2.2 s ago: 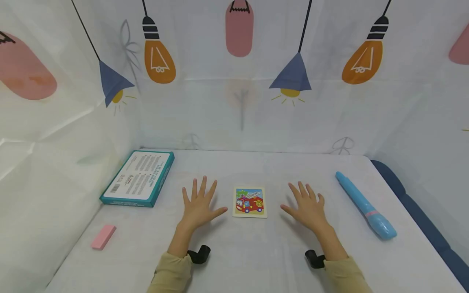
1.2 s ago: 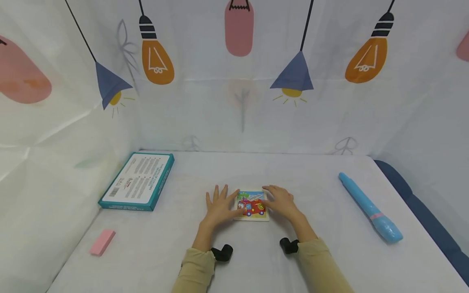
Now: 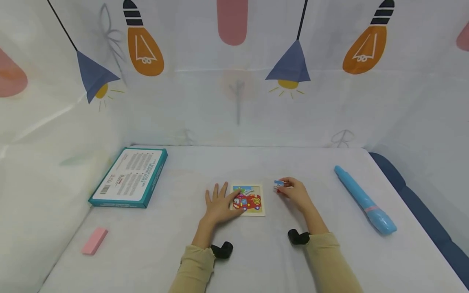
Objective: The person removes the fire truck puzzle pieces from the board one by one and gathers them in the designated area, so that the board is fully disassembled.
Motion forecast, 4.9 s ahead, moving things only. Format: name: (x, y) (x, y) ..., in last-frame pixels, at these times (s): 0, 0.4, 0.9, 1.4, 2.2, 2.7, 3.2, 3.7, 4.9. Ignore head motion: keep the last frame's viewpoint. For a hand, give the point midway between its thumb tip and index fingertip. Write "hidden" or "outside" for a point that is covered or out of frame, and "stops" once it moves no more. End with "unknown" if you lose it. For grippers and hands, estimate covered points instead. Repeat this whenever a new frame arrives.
blue sky puzzle piece with ladder tip and red tab: (279, 184) (290, 186) (307, 187) (317, 187) (325, 188) stops
right hand: (281, 186) (295, 186) (314, 187) (324, 188) (332, 190) (322, 183) (297, 183) (277, 185) (251, 194)

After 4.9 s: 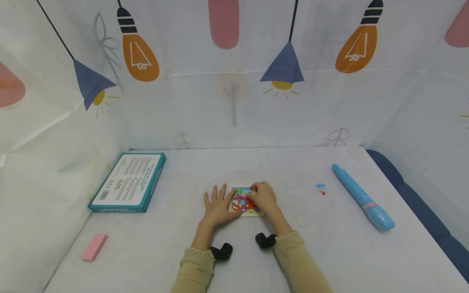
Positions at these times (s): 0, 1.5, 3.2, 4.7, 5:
blue puzzle piece with ladder and green tab: (246, 191) (277, 185) (313, 190) stops
right hand: (249, 194) (282, 185) (321, 190) (283, 183) (272, 184)

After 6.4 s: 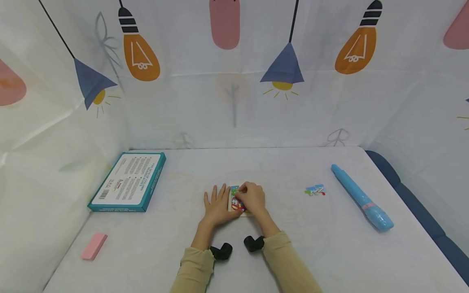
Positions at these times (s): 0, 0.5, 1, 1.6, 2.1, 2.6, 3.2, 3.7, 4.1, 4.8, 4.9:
green tree puzzle piece: (235, 190) (246, 184) (265, 183) (282, 185) (293, 188) (300, 190) (301, 191) hidden hidden (301, 192) (301, 192)
right hand: (237, 195) (249, 184) (269, 183) (287, 186) (299, 188) (307, 190) (311, 190) (301, 186) (293, 186) (272, 191) (268, 192)

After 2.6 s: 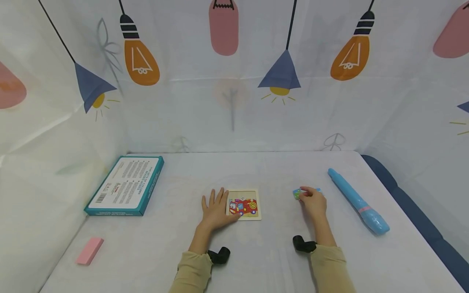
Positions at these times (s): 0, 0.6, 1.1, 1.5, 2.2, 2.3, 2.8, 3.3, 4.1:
left hand: (234, 205) (234, 205) (235, 205) (237, 206) (241, 209) (242, 210) (242, 210) (241, 210) (248, 211)
right hand: (305, 193) (308, 193) (299, 190) (290, 190) (270, 194) (266, 196) (253, 206) stops

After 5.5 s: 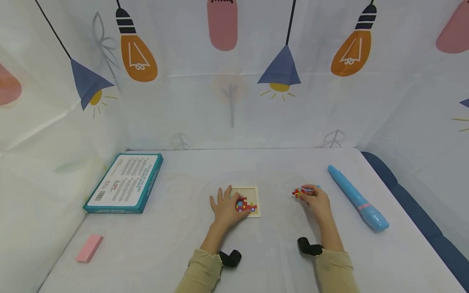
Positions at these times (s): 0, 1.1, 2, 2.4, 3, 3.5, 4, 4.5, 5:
red puzzle piece with yellow hose reel: (298, 193) (321, 200) stops
right hand: (304, 192) (330, 201) (323, 194) (307, 189) (287, 189) (268, 191) (246, 199) (242, 201) (248, 196)

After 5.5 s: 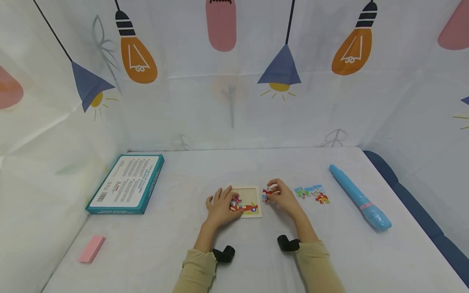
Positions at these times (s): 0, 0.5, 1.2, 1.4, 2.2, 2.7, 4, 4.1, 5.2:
red puzzle piece with blue truck window: (267, 195) (288, 196) (305, 200) (309, 202) (316, 201) stops
right hand: (269, 192) (291, 193) (310, 198) (314, 200) (324, 200) (324, 200) (271, 190) (267, 191) (236, 204)

